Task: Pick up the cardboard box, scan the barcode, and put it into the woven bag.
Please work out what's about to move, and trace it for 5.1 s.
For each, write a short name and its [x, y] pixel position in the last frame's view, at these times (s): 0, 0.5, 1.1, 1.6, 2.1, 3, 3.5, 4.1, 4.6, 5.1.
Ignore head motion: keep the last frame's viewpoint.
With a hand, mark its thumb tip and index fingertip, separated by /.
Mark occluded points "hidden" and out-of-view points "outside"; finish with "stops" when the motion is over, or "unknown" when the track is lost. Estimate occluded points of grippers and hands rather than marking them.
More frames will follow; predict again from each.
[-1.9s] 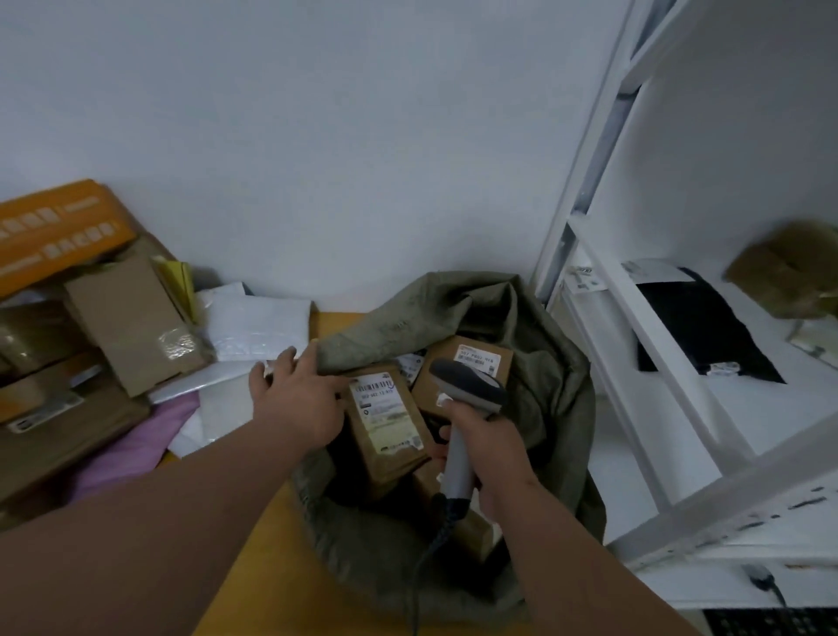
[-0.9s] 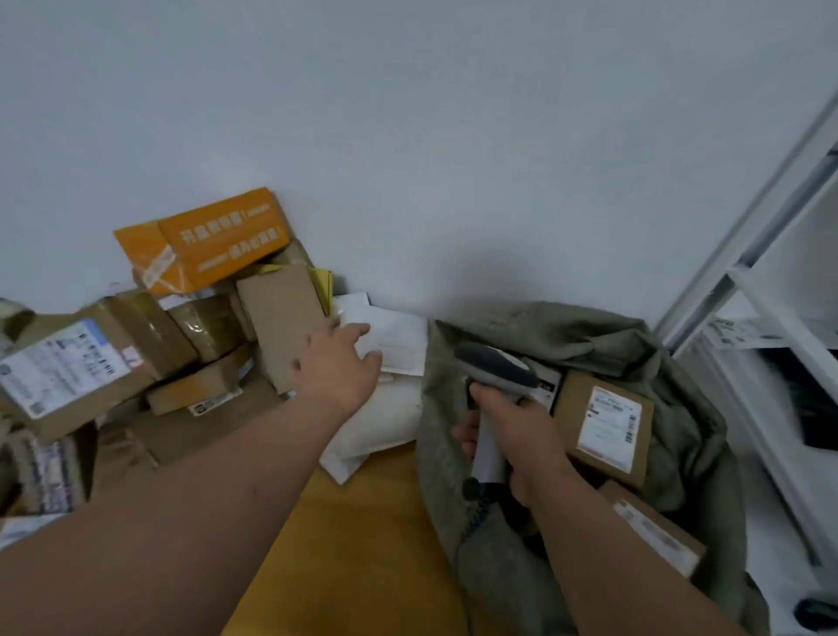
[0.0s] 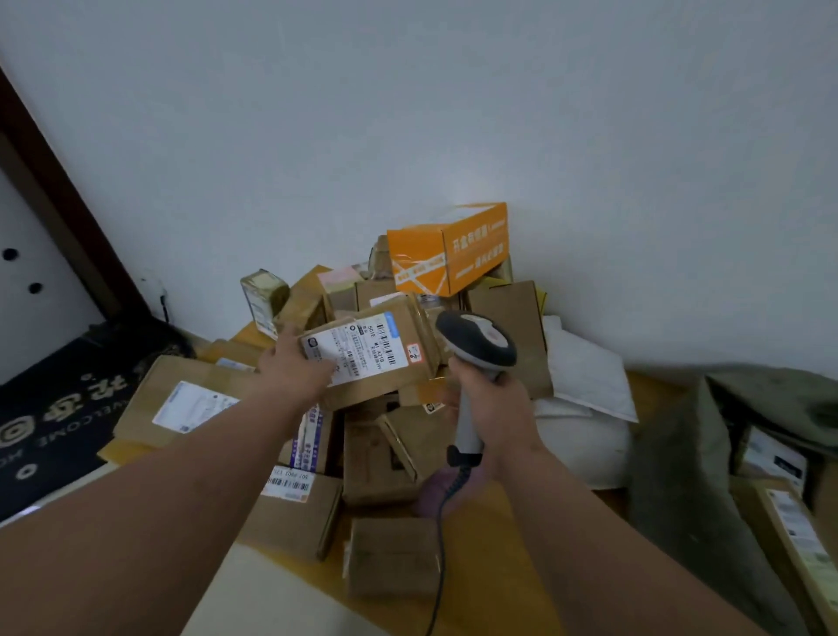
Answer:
gray and black barcode scanner: [473, 371] [454, 375] [610, 432] [795, 553] outside outside [824, 572] outside outside outside
green woven bag: [746, 505] [746, 505] [746, 505] [746, 505] [746, 505] [746, 505] [746, 505] [746, 505] [746, 505] [794, 542]
cardboard box with blue-marked label and red sticker: [369, 351] [375, 346] [488, 400] [627, 416] [712, 453] [693, 407] [684, 400] outside outside [811, 442]
left hand: [330, 362]/[298, 323] [323, 324]/[325, 323] [428, 385]/[408, 370] [576, 459]/[549, 429] [686, 515]/[603, 447] [661, 455]/[603, 414] [652, 445]/[600, 411] [803, 460]/[741, 473] outside/[830, 489] [798, 373]/[767, 343]
right hand: [448, 363]/[450, 371] [423, 344]/[444, 356] [584, 397]/[586, 409] [757, 518]/[735, 521] outside/[825, 589] [818, 549]/[786, 555] [786, 531]/[754, 541] outside outside outside

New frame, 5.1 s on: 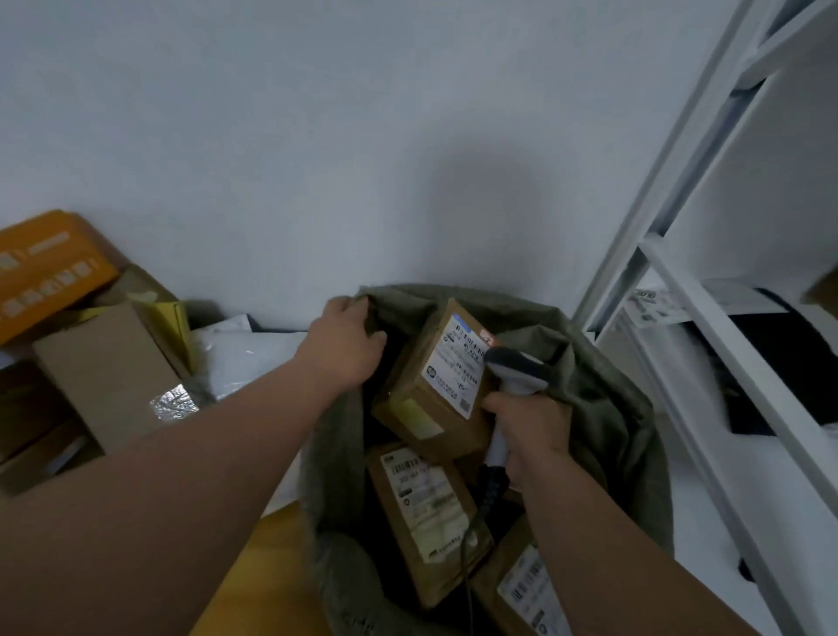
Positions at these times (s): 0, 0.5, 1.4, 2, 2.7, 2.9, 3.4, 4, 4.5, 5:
gray and black barcode scanner: [511, 400] [441, 390] [65, 508] outside outside outside [33, 353] [131, 486] [18, 629] outside
green woven bag: [478, 466] [490, 456] [493, 536] stops
cardboard box with blue-marked label and red sticker: [441, 380] [407, 358] [393, 367] stops
orange cardboard box: [50, 273] [50, 273] [50, 273] [50, 273] [61, 292] [51, 293] [145, 280] [201, 343] [175, 363] [156, 370]
left hand: [382, 327]/[368, 299] [369, 363]/[347, 332] outside outside outside outside outside outside outside outside
right hand: [485, 403]/[495, 410] [413, 391]/[420, 398] [11, 503]/[27, 525] outside outside outside outside/[17, 338] [85, 473]/[97, 480] outside outside

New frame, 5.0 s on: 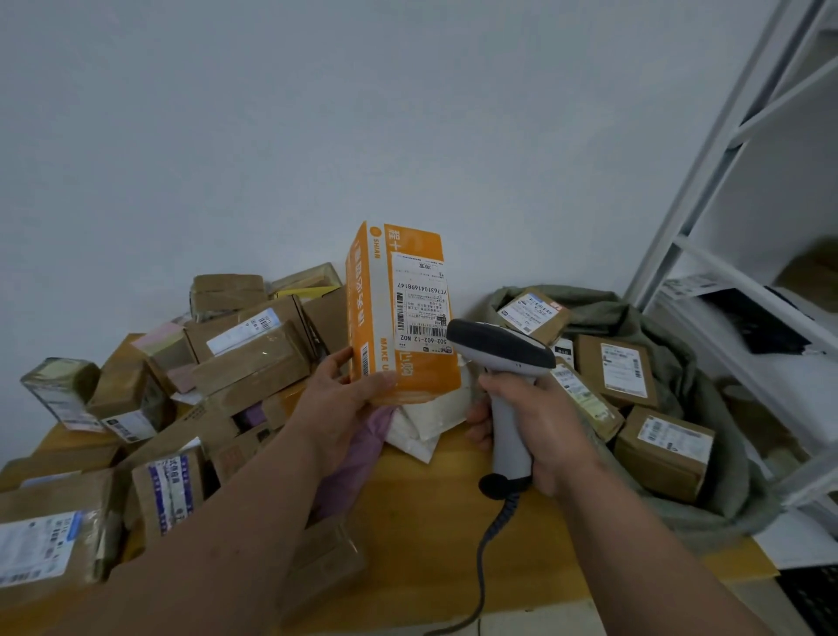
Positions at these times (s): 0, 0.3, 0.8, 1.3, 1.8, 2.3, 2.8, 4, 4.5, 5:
gray and black barcode scanner: [505, 383] [508, 388] [522, 394] [634, 373] [734, 360] [662, 338] [671, 329] [372, 468] [397, 514] [480, 460]
orange cardboard box: [402, 313] [402, 313] [411, 312] [545, 319] [652, 340] [605, 323] stops
small taped cardboard box: [321, 561] [321, 561] [321, 561] hidden hidden hidden hidden [312, 563] [334, 556] [402, 479]
left hand: [396, 379]/[363, 346] [396, 381]/[363, 346] [405, 377]/[371, 344] [533, 330]/[505, 318] [660, 339]/[644, 339] [619, 330]/[605, 320] [579, 315]/[570, 305] [270, 540]/[275, 541] [301, 559]/[296, 553] [354, 507]/[360, 488]
right hand: [479, 379]/[476, 389] [482, 387]/[479, 397] [496, 390]/[492, 397] [614, 347]/[610, 347] [714, 338]/[702, 350] [646, 318]/[642, 334] [655, 317]/[651, 330] [343, 468]/[355, 483] [375, 505]/[383, 503] [453, 450]/[463, 442]

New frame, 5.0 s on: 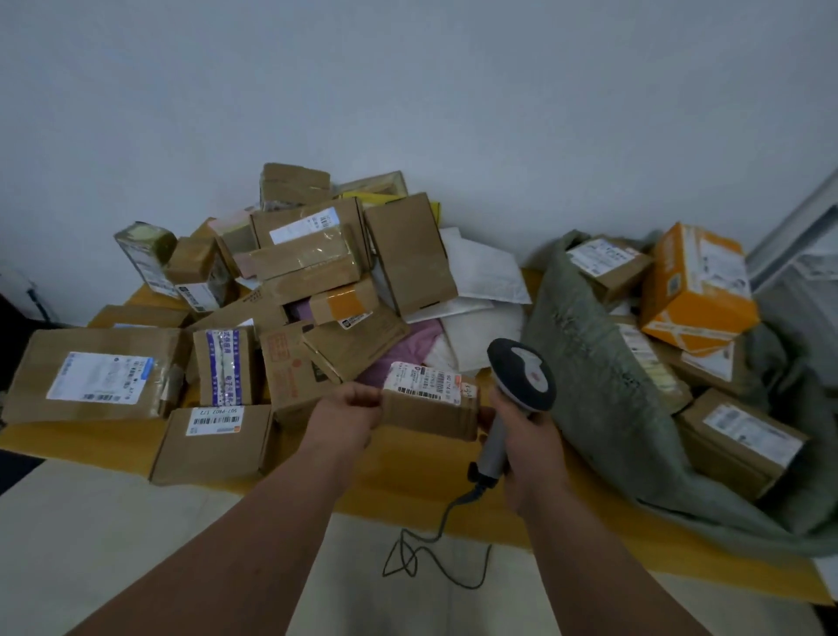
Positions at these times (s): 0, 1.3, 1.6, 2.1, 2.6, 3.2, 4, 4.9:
gray and black barcode scanner: [513, 400] [684, 427] [695, 434] [686, 431] [765, 445] [817, 403] outside [821, 423]
green woven bag: [681, 400] [681, 400] [681, 400] [681, 400] [681, 400] [670, 394] [655, 395] [656, 402]
small taped cardboard box: [429, 400] [628, 365] [640, 370] [625, 361] [690, 373] outside stops
left hand: [376, 412]/[385, 396] [535, 324]/[532, 308] [548, 325]/[537, 308] [551, 318]/[546, 305] [611, 327]/[605, 329] [668, 333]/[639, 315] [626, 320]/[584, 307] [620, 267]/[611, 275]
right hand: [487, 382]/[499, 379] [664, 435]/[660, 427] [673, 439]/[674, 416] [661, 432]/[675, 424] [738, 423]/[732, 424] [799, 378]/[793, 380] [829, 382]/[830, 396] [797, 396]/[792, 408]

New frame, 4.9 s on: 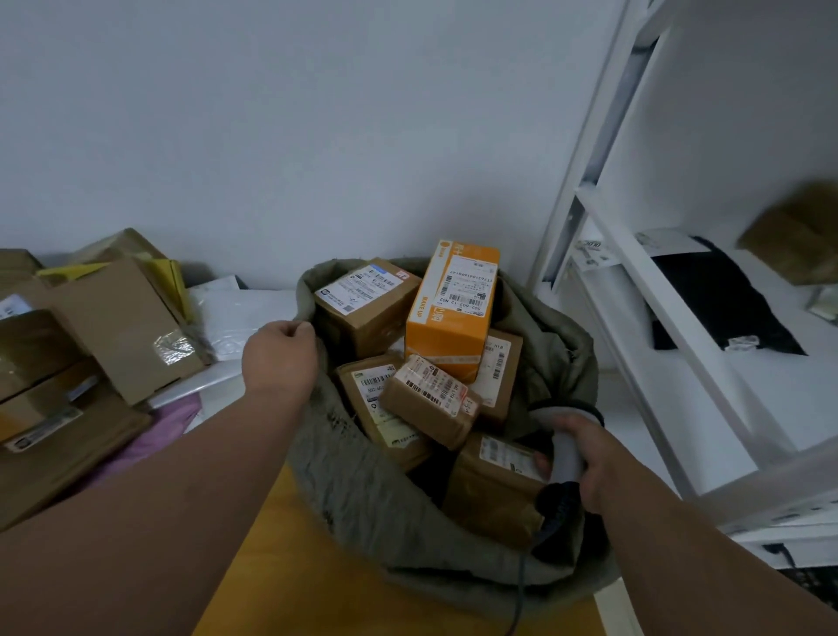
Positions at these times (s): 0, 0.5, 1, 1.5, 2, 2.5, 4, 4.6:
gray and black barcode scanner: [566, 443] [551, 308] [597, 286] [617, 390] [653, 486] [397, 555] outside outside
green woven bag: [452, 433] [446, 419] [447, 404] [448, 444] [429, 448] [432, 466] [436, 458] [436, 458]
small taped cardboard box: [429, 400] [429, 400] [429, 400] [425, 428] [405, 422] stops
brown cardboard box with white label: [39, 357] [39, 357] [39, 357] [39, 357] [39, 357] [39, 357] [104, 364] [95, 341]
left hand: [301, 321]/[309, 328] [337, 323]/[350, 329] [307, 280]/[308, 291] [443, 462]/[433, 404] [290, 545]/[273, 493] [231, 491]/[241, 450] outside outside
right hand: [539, 419]/[546, 429] [526, 287]/[532, 298] [574, 271]/[572, 289] [589, 368]/[584, 385] [623, 450]/[621, 467] [362, 502]/[371, 521] outside outside

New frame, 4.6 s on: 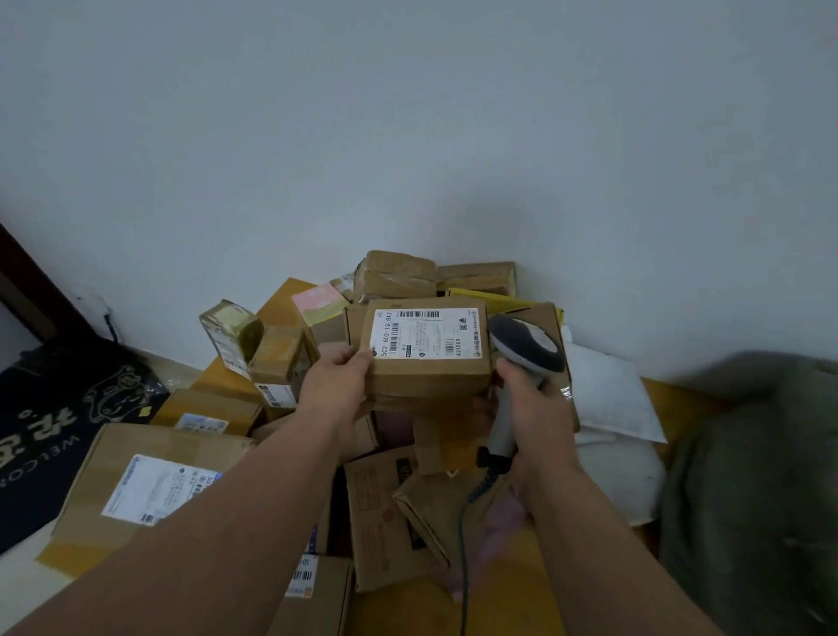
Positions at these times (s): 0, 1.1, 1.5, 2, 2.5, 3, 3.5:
gray and black barcode scanner: [519, 375] outside outside outside outside outside outside
brown cardboard box with white label: [426, 351] [521, 483] [594, 520] [664, 568] [784, 562] outside outside
left hand: [365, 346]/[370, 343] [498, 488]/[480, 458] [630, 513]/[605, 496] [698, 546]/[685, 536] [762, 503]/[735, 516] outside outside
right hand: [497, 357]/[505, 364] outside outside outside outside outside outside

